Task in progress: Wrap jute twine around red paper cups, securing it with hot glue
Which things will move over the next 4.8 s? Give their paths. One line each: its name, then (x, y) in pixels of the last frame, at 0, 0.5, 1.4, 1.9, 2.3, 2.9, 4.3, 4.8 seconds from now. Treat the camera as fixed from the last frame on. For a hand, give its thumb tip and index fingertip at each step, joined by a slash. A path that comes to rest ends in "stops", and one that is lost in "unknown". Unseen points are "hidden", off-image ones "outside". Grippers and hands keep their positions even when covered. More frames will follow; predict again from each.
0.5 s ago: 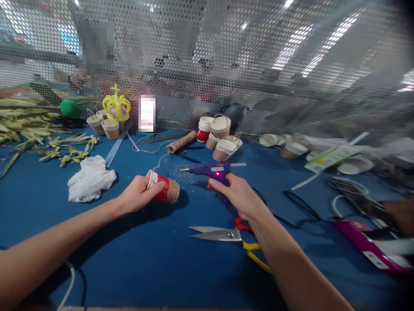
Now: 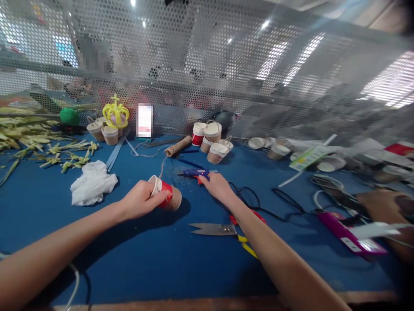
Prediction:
red paper cup partly wrapped in twine: (166, 195) (172, 208) (172, 209) (174, 210) (174, 210) (175, 209) (169, 199) (171, 213)
strand of jute twine: (162, 167) (167, 179) (185, 190) (184, 190) (182, 190) (181, 184) (173, 186) (168, 186)
left hand: (167, 193)/(153, 204) (173, 205)/(157, 214) (175, 200)/(167, 209) (174, 207)/(165, 217) (174, 210)/(164, 221) (174, 212)/(160, 221) (173, 201)/(167, 206) (175, 207)/(160, 216)
right hand: (199, 175)/(204, 181) (164, 184)/(162, 187) (186, 177)/(186, 182) (183, 181)/(183, 188) (180, 184)/(180, 191) (177, 189)/(178, 195) (177, 188)/(168, 188) (169, 197)/(168, 193)

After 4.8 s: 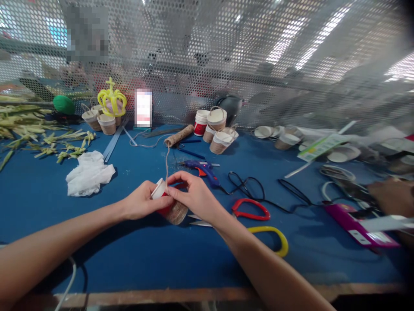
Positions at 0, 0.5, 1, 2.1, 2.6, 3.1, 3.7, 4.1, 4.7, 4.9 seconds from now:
red paper cup partly wrapped in twine: (169, 205) (168, 198) (165, 190) (163, 183) (162, 184) (162, 184) (163, 186) stops
blue hot glue gun: (204, 169) (204, 169) (204, 165) (206, 190) (205, 192) (205, 192) (208, 188) stops
strand of jute twine: (167, 177) (161, 158) stops
left hand: (174, 199)/(159, 207) (170, 195)/(158, 203) (167, 188)/(157, 197) (166, 179)/(171, 187) (166, 180)/(172, 185) (166, 180)/(172, 186) (165, 183)/(164, 194) (165, 185)/(165, 193) (163, 189)/(161, 197) (164, 188)/(162, 196)
right hand: (168, 188)/(167, 183) (187, 174)/(186, 171) (208, 175)/(207, 171) (198, 198)/(196, 199) (200, 199)/(197, 201) (199, 197)/(197, 202) (201, 195)/(199, 198) (200, 195)/(198, 197) (199, 193)/(205, 202) (199, 194)/(206, 203)

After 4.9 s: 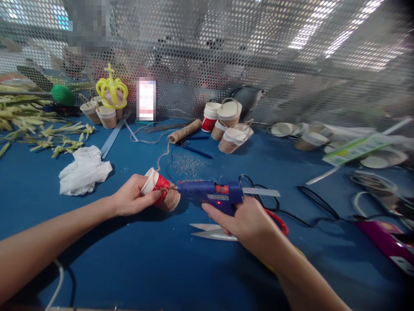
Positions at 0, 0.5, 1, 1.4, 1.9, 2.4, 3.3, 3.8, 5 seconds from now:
red paper cup partly wrapped in twine: (162, 191) (163, 190) (161, 188) (162, 192) (162, 192) (162, 191) (162, 189) (163, 192) (165, 200)
blue hot glue gun: (217, 194) (216, 195) (210, 205) (214, 190) (214, 189) (215, 192) (215, 198) (211, 188) (201, 172)
left hand: (162, 192)/(160, 200) (163, 189)/(162, 198) (164, 186)/(170, 192) (161, 193)/(155, 202) (160, 196)/(148, 206) (162, 192)/(156, 201) (164, 187)/(164, 196) (161, 194)/(151, 203) (164, 204)/(153, 213)
right hand: (203, 202)/(211, 212) (203, 203)/(204, 207) (205, 210)/(201, 212) (202, 199)/(210, 212) (201, 199)/(214, 216) (202, 202)/(220, 219) (202, 205)/(206, 213) (199, 197)/(218, 218) (199, 174)/(199, 183)

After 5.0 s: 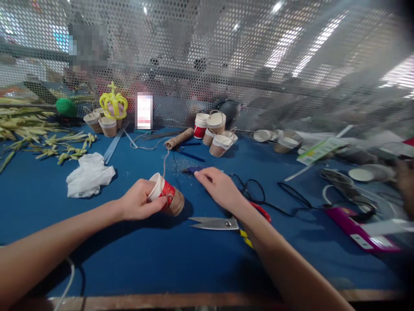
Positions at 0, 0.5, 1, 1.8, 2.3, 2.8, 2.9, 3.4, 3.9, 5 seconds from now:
red paper cup partly wrapped in twine: (167, 195) (169, 201) (169, 199) (169, 201) (171, 203) (171, 203) (171, 203) (171, 204) (172, 204) (165, 184)
blue hot glue gun: (196, 172) (207, 174) stops
strand of jute twine: (164, 164) (164, 172) (183, 179) (184, 182) (184, 183) (181, 185) (181, 185) (179, 186) (178, 181) (165, 163)
left hand: (166, 198)/(157, 207) (168, 205)/(157, 212) (168, 192)/(164, 201) (171, 192)/(165, 202) (171, 199)/(163, 209) (169, 201)/(160, 212) (169, 201)/(160, 213) (169, 205)/(155, 216) (169, 207)/(154, 218) (168, 191)/(170, 186)
right hand: (194, 173)/(195, 182) (167, 177)/(168, 178) (188, 167)/(187, 170) (190, 168)/(189, 171) (186, 171)/(186, 174) (183, 175)/(182, 179) (183, 176)/(182, 180) (178, 181)/(178, 185) (175, 186)/(175, 189) (174, 196)/(175, 178)

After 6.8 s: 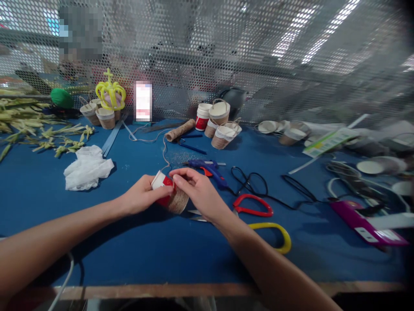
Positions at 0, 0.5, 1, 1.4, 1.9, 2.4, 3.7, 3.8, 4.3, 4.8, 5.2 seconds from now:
red paper cup partly wrapped in twine: (170, 193) (168, 177) (177, 168) (177, 168) (177, 168) (177, 168) (171, 185) (169, 190) (164, 185) stops
blue hot glue gun: (209, 168) (209, 168) (209, 168) (209, 168) (209, 168) (209, 168) (209, 168) (209, 168) (209, 167) (220, 156) (211, 181)
strand of jute twine: (167, 166) (162, 156) stops
left hand: (174, 189)/(167, 196) (163, 179)/(170, 172) (156, 160)/(153, 163) (158, 163)/(152, 165) (157, 162)/(154, 165) (159, 162)/(153, 163) (173, 185)/(173, 188) (172, 183)/(171, 190) (167, 176)/(163, 186) (166, 174)/(164, 185) (166, 173)/(165, 185)
right hand: (174, 177)/(170, 175) (182, 178)/(183, 166) (190, 170)/(192, 161) (189, 170)/(192, 161) (189, 171)/(192, 162) (190, 169)/(193, 161) (182, 183)/(168, 175) (179, 185)/(166, 177) (213, 175)/(215, 176) (209, 168)/(210, 173) (199, 192)/(204, 200)

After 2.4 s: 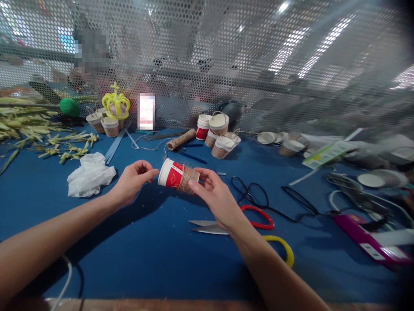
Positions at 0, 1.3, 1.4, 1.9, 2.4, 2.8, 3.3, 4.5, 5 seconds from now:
red paper cup partly wrapped in twine: (178, 177) (171, 194) (170, 199) (164, 194) stops
blue hot glue gun: (208, 177) (208, 177) (208, 177) (209, 176) (219, 166) (211, 191) (208, 199) (207, 201) (211, 194)
left hand: (160, 171)/(155, 171) (174, 193)/(174, 197) (173, 192)/(171, 198) (168, 185)/(163, 195) (167, 183)/(165, 194) (166, 182)/(166, 193) stops
right hand: (190, 179)/(193, 171) (182, 193)/(169, 184) (180, 195)/(166, 186) (213, 185)/(215, 186) (209, 178)/(210, 182) (199, 202)/(203, 210) (203, 210)/(197, 211) (203, 213)/(198, 213) (203, 206)/(201, 215)

